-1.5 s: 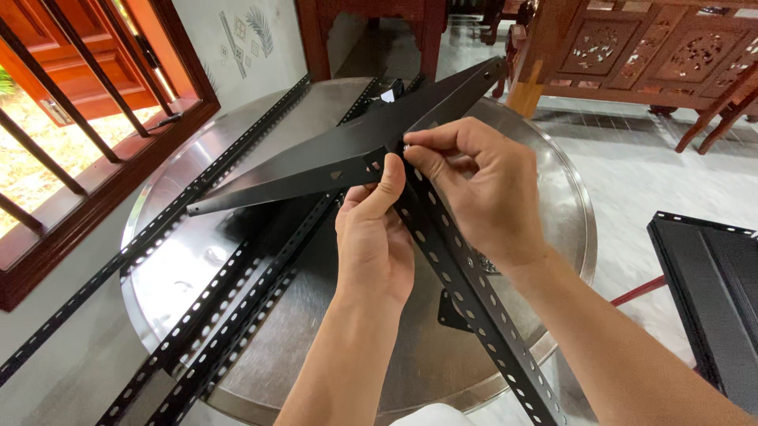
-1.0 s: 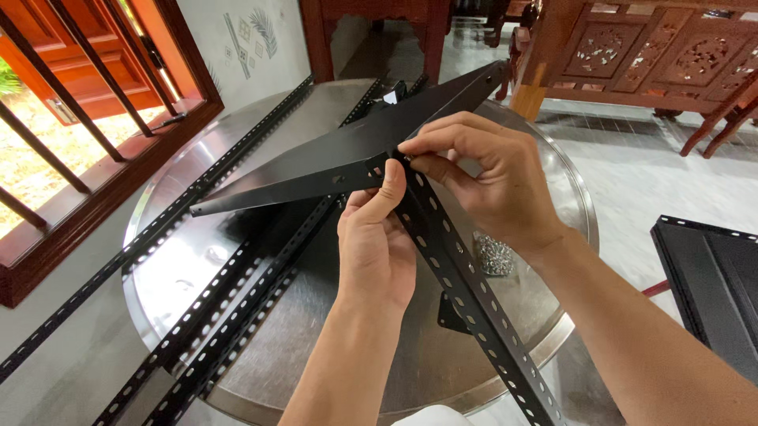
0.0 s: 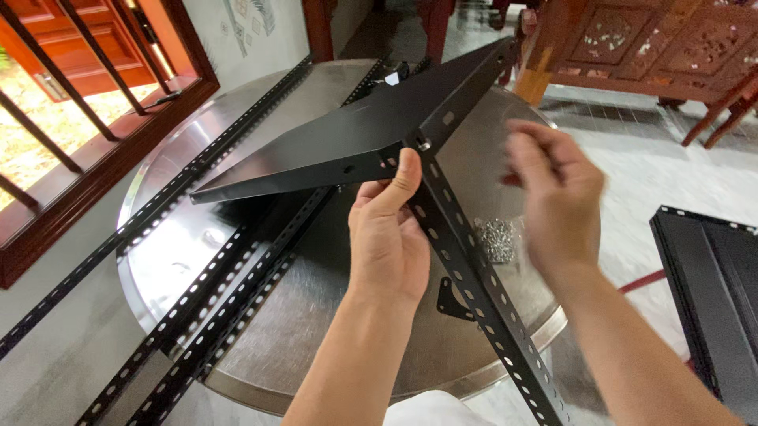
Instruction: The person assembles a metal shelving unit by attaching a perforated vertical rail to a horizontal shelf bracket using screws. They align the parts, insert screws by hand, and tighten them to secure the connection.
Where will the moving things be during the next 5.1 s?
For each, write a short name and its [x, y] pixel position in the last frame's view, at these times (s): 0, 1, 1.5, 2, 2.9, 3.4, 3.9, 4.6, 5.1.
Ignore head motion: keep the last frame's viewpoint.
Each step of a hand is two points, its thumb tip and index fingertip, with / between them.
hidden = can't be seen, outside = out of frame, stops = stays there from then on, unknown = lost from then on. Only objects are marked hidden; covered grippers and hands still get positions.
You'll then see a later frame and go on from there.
left hand: [401, 159]/[398, 173] [405, 154]/[406, 167] [407, 151]/[412, 156] [405, 153]/[408, 161] [404, 154]/[405, 159] [406, 154]/[407, 156] [406, 156]/[407, 155] [404, 154]/[404, 162] [405, 152]/[403, 162]
right hand: [520, 146]/[514, 132] [494, 173]/[490, 164] [438, 151]/[435, 136] [427, 146]/[429, 131] [429, 150]/[432, 139] [431, 150]/[427, 139] [432, 152]/[439, 136] [431, 158]/[437, 126] [468, 139]/[462, 176]

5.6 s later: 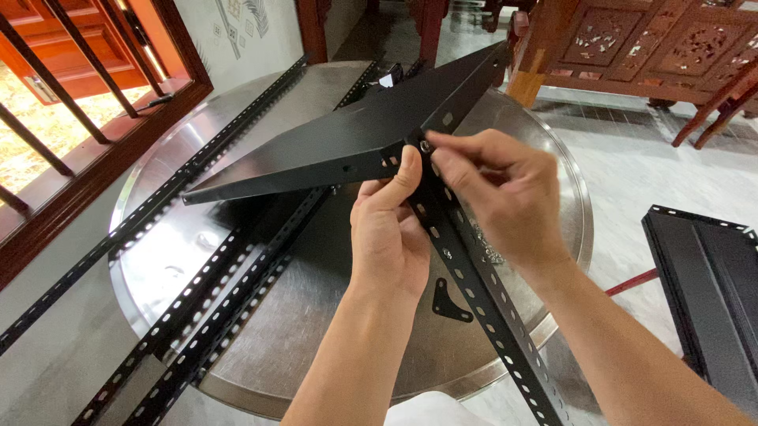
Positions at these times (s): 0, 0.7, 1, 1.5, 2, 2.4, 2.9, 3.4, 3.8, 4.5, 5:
black metal shelf panel: [358, 128] [367, 127] [377, 121] [390, 118] [389, 117] [388, 116] [394, 114] [382, 131] [382, 125] [367, 130] [362, 131]
black perforated angle rail: [486, 296] [491, 287] [495, 278] [495, 273] [491, 268] [489, 263] [485, 260] [469, 251] [486, 245] [502, 244] [516, 242]
small silver nut: [425, 146] [436, 144] [438, 143] [434, 147] [430, 144] [428, 151] [426, 158] [429, 165] [453, 152] [482, 146] [498, 143]
left hand: [404, 152]/[405, 161] [413, 153]/[407, 165] [416, 154]/[408, 167] [406, 155]/[403, 170] [403, 162]/[405, 176] [408, 161]/[405, 159] [407, 157]/[404, 161] [384, 164]/[388, 166] [399, 162]/[406, 168] [434, 159]/[441, 173] [460, 156]/[461, 163]
right hand: [456, 146]/[457, 174] [439, 149]/[441, 131] [447, 150]/[444, 140] [436, 152]/[439, 146] [433, 152]/[436, 139] [431, 150]/[437, 140] [471, 147]/[461, 152] [442, 227]/[444, 235] [446, 189]/[441, 201] [482, 163]/[464, 170] [494, 157]/[483, 175]

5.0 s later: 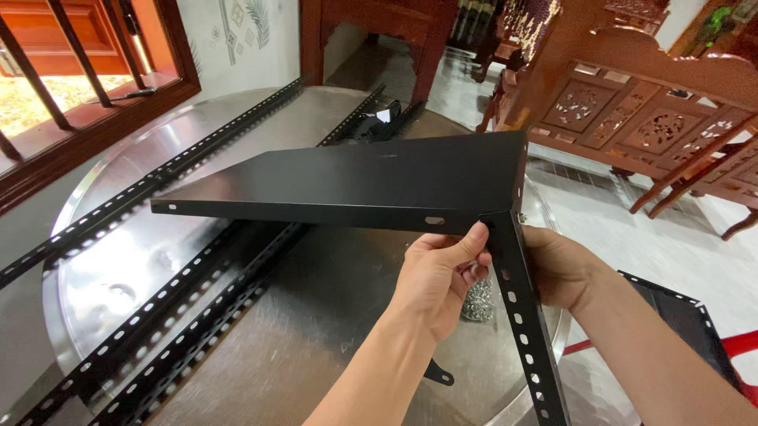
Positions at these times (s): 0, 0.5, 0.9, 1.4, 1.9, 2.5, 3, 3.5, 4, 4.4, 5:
black metal shelf panel: [373, 179] [368, 179] [376, 183] [382, 183] [377, 192] [374, 187] [380, 167] [367, 168] [386, 170] [389, 162] [379, 168]
black perforated angle rail: [526, 319] [530, 319] [535, 321] [537, 322] [547, 329] [554, 337] [551, 323] [516, 320] [511, 314] [498, 294] [514, 314]
small silver nut: [521, 218] [524, 212] [528, 220] [530, 222] [539, 232] [544, 217] [552, 158] [525, 165] [509, 182] [494, 183] [515, 187]
small silver bolt: hidden hidden hidden [496, 231] [509, 238] [514, 226] [514, 165] [489, 168] [474, 186] [463, 188] [485, 193]
left hand: [480, 225]/[479, 232] [484, 222]/[485, 226] [491, 228]/[486, 234] [491, 229]/[484, 242] [502, 236]/[498, 240] [505, 226]/[495, 218] [500, 160]/[506, 170] [477, 163]/[472, 165] [461, 180]/[455, 180] [453, 183]/[448, 186] [475, 187]/[466, 190]
right hand: [504, 223]/[490, 239] [500, 219]/[489, 236] [499, 222]/[490, 239] [497, 225]/[496, 243] [523, 232]/[500, 247] [529, 274]/[520, 275] [523, 212]/[515, 231] [556, 218]/[506, 224] [460, 305]/[458, 305] [437, 293]/[439, 294] [495, 261]/[499, 266]

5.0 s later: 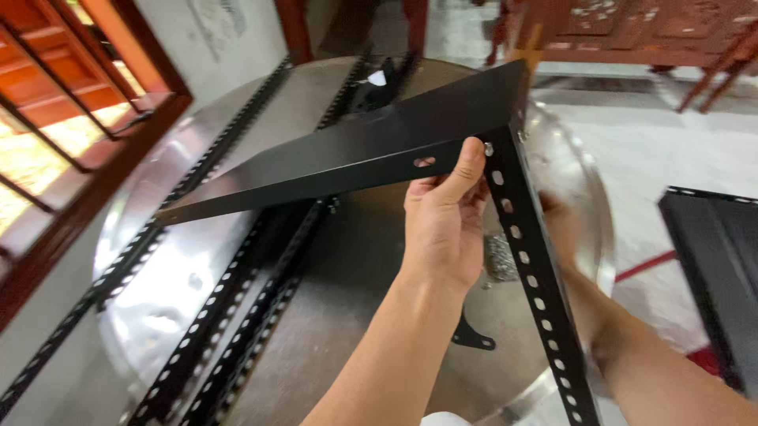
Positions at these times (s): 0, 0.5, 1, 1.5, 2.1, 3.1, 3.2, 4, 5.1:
black metal shelf panel: [361, 148] [302, 162] [286, 157] [284, 161] [265, 161] [254, 161] [254, 161] [258, 159] [260, 155]
black perforated angle rail: [544, 282] [546, 328] [533, 361] [521, 387] [511, 383] [488, 369] [490, 369] [498, 366] [498, 357]
small silver bolt: [488, 149] [492, 141] [499, 143] [501, 150] hidden [461, 161] [463, 160] hidden [466, 160]
small silver nut: hidden hidden [472, 144] [471, 149] hidden [429, 163] [430, 162] hidden [433, 162]
left hand: [475, 145]/[466, 149] [473, 139]/[475, 137] [468, 134]/[491, 129] [479, 144]/[486, 133] [458, 151]/[465, 141] [443, 143]/[452, 138] [442, 140]/[454, 141] [450, 144]/[471, 149] [444, 142]/[460, 147]
right hand: [520, 209]/[525, 214] [502, 166]/[517, 159] [475, 148]/[487, 129] [479, 158]/[489, 140] [468, 173]/[461, 158] [439, 173]/[439, 153] [436, 170]/[441, 153] [447, 178]/[453, 160] [442, 175]/[438, 150]

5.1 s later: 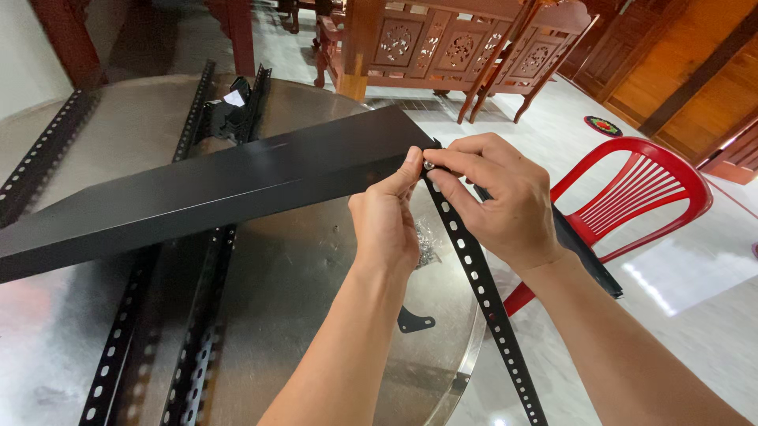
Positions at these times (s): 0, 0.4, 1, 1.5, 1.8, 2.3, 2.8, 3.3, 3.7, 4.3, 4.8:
black metal shelf panel: [225, 187] [226, 187] [225, 187] [222, 189] [222, 191] [219, 190] [216, 191] stops
black perforated angle rail: [487, 293] [484, 290] [482, 291] [480, 292] [479, 292] [476, 289] stops
small silver bolt: [428, 164] [428, 165] [426, 166] [423, 168] [420, 169] [418, 168] stops
small silver nut: [429, 164] [428, 165] [426, 166] [424, 168] [420, 170] [419, 168] [412, 171] stops
left hand: [413, 153]/[417, 156] [412, 152]/[413, 157] [410, 156]/[415, 159] [407, 156]/[409, 158] [404, 158]/[407, 159] [403, 155]/[407, 158] [399, 159]/[404, 162] stops
right hand: [434, 173]/[435, 156] [426, 177]/[441, 162] [420, 180]/[437, 160] [425, 175]/[433, 160] [424, 177]/[425, 157] [422, 171]/[428, 160] [413, 176]/[419, 161] [406, 175]/[417, 161] [411, 176]/[416, 161] [411, 179]/[420, 166] [418, 180]/[423, 162]

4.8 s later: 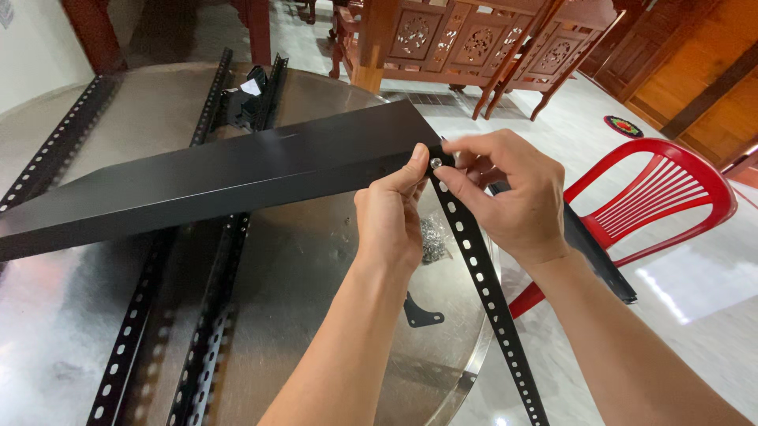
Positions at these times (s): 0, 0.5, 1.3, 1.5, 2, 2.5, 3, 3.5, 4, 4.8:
black metal shelf panel: [231, 175] [230, 176] [233, 174] [232, 173] [244, 172] [345, 155] [363, 151] [338, 158] [292, 163] [263, 185]
black perforated angle rail: [491, 291] [491, 291] [493, 291] [491, 293] [489, 287] [490, 244] [476, 235] [498, 243] [534, 301] [542, 335]
left hand: [420, 149]/[422, 152] [420, 149]/[423, 154] [420, 150]/[423, 156] [419, 149]/[418, 152] [424, 155]/[418, 149] [426, 153]/[414, 154] [412, 154]/[403, 155] [436, 145]/[428, 148] [471, 132]/[462, 130] [465, 145]/[470, 154]
right hand: [442, 172]/[448, 154] [433, 171]/[446, 157] [437, 179]/[452, 173] [431, 180]/[448, 168] [476, 184]/[481, 182] [410, 267]/[406, 267] [373, 254]/[371, 256] [457, 164]/[454, 165] [502, 139]/[509, 132] [486, 159]/[493, 147]

